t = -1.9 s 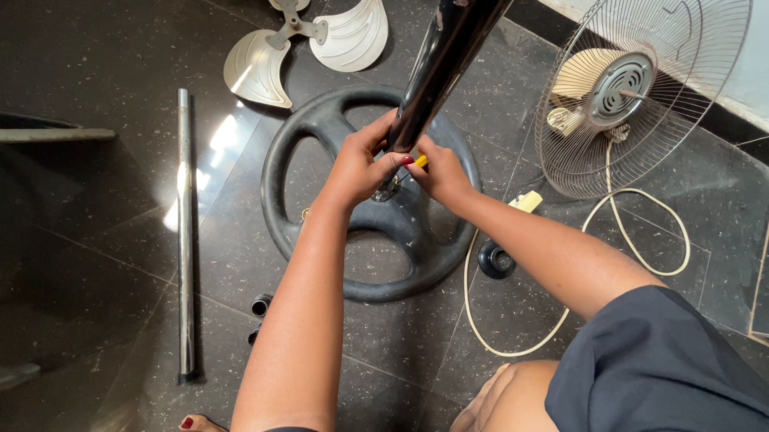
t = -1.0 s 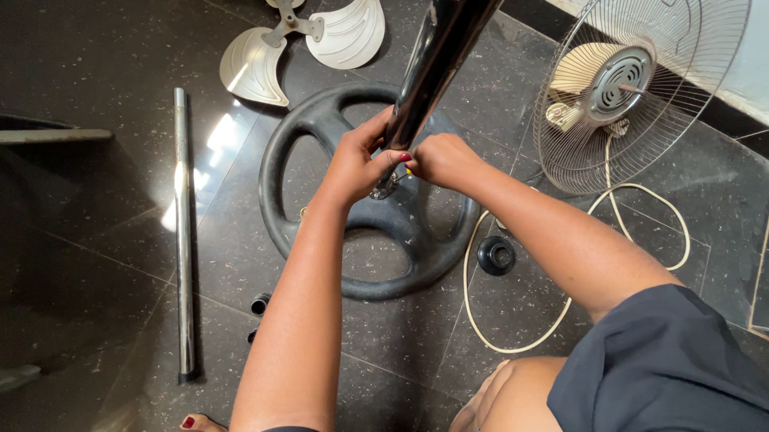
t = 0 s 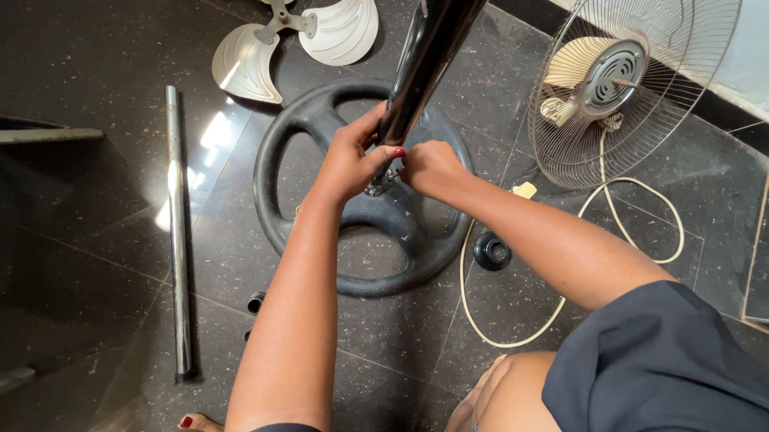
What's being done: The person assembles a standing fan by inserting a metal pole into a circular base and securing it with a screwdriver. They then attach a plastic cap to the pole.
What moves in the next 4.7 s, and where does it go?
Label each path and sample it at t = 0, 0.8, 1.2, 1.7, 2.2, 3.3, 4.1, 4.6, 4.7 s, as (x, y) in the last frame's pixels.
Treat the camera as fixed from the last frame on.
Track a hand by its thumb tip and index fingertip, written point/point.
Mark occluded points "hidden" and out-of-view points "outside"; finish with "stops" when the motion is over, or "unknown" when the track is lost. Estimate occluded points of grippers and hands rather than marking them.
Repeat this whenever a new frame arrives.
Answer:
black fan pole: (419, 72) (421, 72) (422, 69) (423, 70) (431, 67) (432, 68) (435, 67) (445, 67) (450, 67)
right hand: (403, 170)/(415, 172) (410, 175)/(420, 171) (405, 175)/(419, 154) (403, 168)/(416, 172) (414, 176)/(418, 157) (407, 163)/(428, 168) (406, 168)/(419, 169) (409, 162)/(408, 167) (409, 171)/(413, 173)

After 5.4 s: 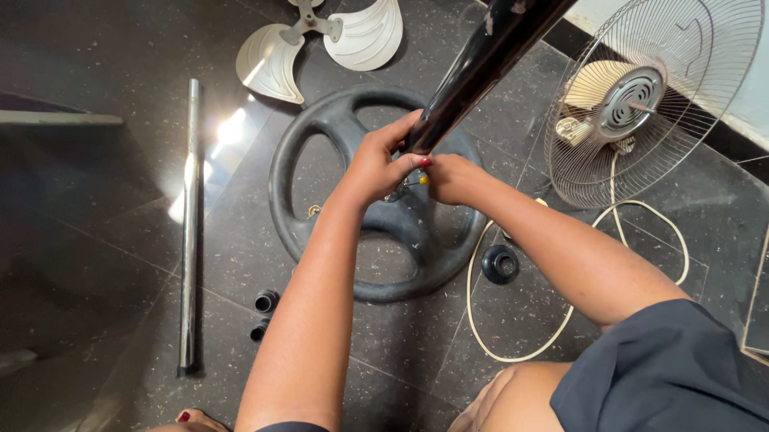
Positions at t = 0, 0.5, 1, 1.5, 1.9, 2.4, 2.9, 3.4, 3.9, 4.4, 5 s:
yellow-handled screwdriver: (423, 180) (423, 177) (420, 177) (424, 176) (488, 104) (478, 77) (477, 112) (538, 102) (532, 82) (477, 105) (465, 122)
round dark grey fan base: (380, 202) (380, 202) (380, 202) (380, 202) (380, 202) (388, 191) (389, 196) (432, 223) (415, 203) (407, 209) (385, 198)
black fan pole: (466, 78) (466, 79) (478, 79) (454, 74) (449, 84) (438, 82) (443, 88) (489, 98) (474, 92) (455, 92) (453, 95)
left hand: (427, 161)/(425, 110) (428, 162)/(426, 110) (431, 163)/(428, 114) (420, 160)/(410, 107) (381, 221)/(375, 220) (400, 291)/(405, 276) (400, 300)/(403, 290) (397, 323)/(409, 302) (328, 297)/(337, 261) (319, 268)/(308, 236) (341, 260)/(312, 235)
right hand: (429, 184)/(425, 176) (427, 178)/(434, 182) (422, 172)/(425, 173) (424, 176)/(438, 179) (482, 115)/(481, 117) (452, 112)/(452, 73) (433, 137)/(425, 100) (485, 125)/(480, 81) (470, 77)/(494, 68) (432, 88)/(461, 95) (414, 117)/(446, 114)

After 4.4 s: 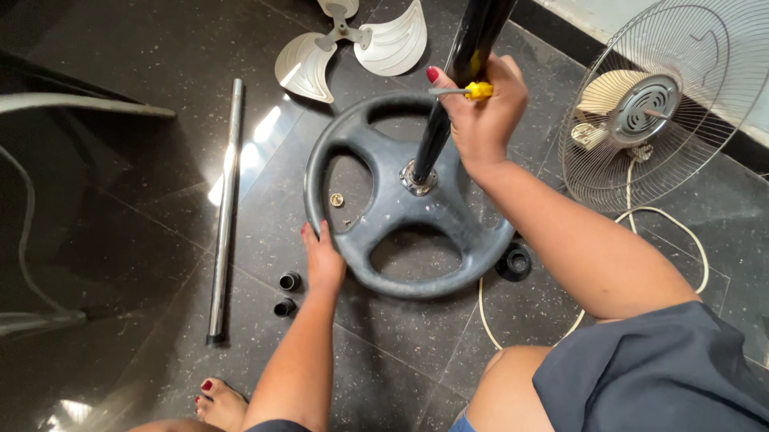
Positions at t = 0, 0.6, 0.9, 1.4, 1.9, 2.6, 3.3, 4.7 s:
yellow-handled screwdriver: (473, 91) (463, 107) (483, 93) (477, 117) (445, 197) (419, 178) (417, 182) (414, 189)
round dark grey fan base: (411, 192) (395, 188) (393, 189) (394, 189) (389, 187) stops
left hand: (330, 252)/(322, 222) (351, 246)/(326, 220) (349, 252)/(325, 220) (349, 253)/(325, 219) (364, 212)/(357, 188) (383, 225)/(388, 195) stops
right hand: (433, 74)/(459, 82) (416, 100)/(446, 99) (433, 113)/(442, 58) (436, 118)/(441, 89) (447, 210)/(456, 196) (419, 185)/(426, 180) (417, 187)/(427, 185) (420, 193)/(424, 185)

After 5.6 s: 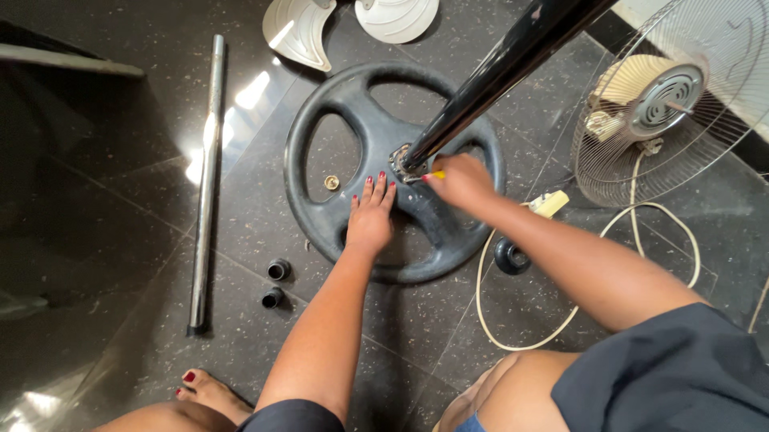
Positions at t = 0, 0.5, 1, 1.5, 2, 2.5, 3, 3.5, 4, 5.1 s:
yellow-handled screwdriver: (435, 175) (486, 105) (430, 89) (451, 59) (455, 54) (455, 70) (461, 71) (446, 66) (467, 114) (436, 174)
round dark grey fan base: (394, 172) (392, 173) (393, 177) (397, 163) (388, 154) (389, 159) (396, 172) (387, 160) stops
black fan pole: (487, 79) (469, 87) (468, 92) (462, 87) (462, 78) (488, 64) (494, 57) (468, 64) (469, 57) (469, 57)
small metal screw: hidden hidden hidden (338, 206) (338, 206) (338, 206) (338, 206) (338, 206) hidden (408, 177)
left hand: (384, 219)/(391, 186) (316, 219)/(292, 205) (315, 219)/(291, 203) (299, 204)/(279, 190) (307, 209)/(288, 195) (307, 208)/(291, 196) (311, 205)/(293, 194) (314, 205)/(295, 190) (335, 214)/(337, 209) (408, 178)/(405, 175)
right hand: (428, 177)/(431, 170) (454, 141)/(456, 98) (433, 142)/(432, 109) (436, 110)/(451, 77) (431, 99)/(452, 74) (427, 116)/(448, 90) (436, 112)/(456, 92) (420, 108)/(440, 84) (436, 142)/(453, 101) (418, 183)/(418, 173)

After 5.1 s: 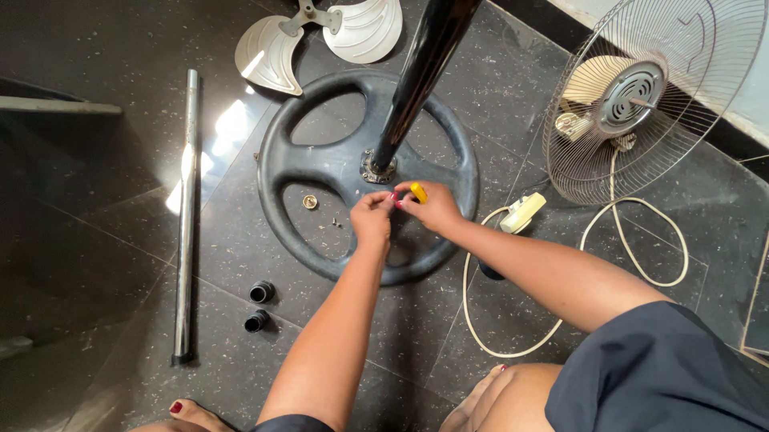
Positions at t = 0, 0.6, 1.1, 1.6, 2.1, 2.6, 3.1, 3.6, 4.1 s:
yellow-handled screwdriver: (418, 192) (422, 180) (406, 191) (405, 190) (404, 184) (402, 186) (406, 179) (415, 167) (434, 156)
small metal screw: (392, 197) (402, 182) hidden hidden hidden hidden hidden hidden hidden
left hand: (392, 197)/(389, 194) (380, 194)/(382, 184) (382, 224)/(379, 197) (384, 231)/(380, 197) (385, 233)/(381, 198) (379, 204)/(368, 181) (376, 207)/(361, 186) stops
right hand: (401, 202)/(400, 192) (406, 185)/(405, 179) (405, 189)/(399, 179) (410, 192)/(397, 179) (398, 187)/(397, 176) (412, 190)/(394, 178) (398, 187)/(397, 173) (401, 180)/(409, 169) (432, 163)/(433, 154)

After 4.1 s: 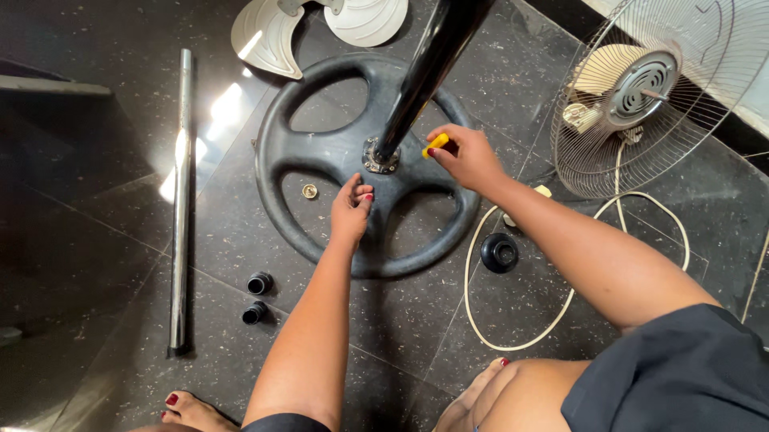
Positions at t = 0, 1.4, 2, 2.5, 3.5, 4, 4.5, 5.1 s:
yellow-handled screwdriver: (434, 145) (417, 155) (411, 158) (411, 161) (410, 169) (406, 164) (409, 168) (412, 166)
right hand: (432, 152)/(433, 143) (406, 160)/(426, 154) (406, 164)/(410, 151) (410, 160)/(422, 154) (419, 172)/(413, 162) (408, 164)/(422, 156) (409, 168)/(426, 163) (418, 168)/(425, 161)

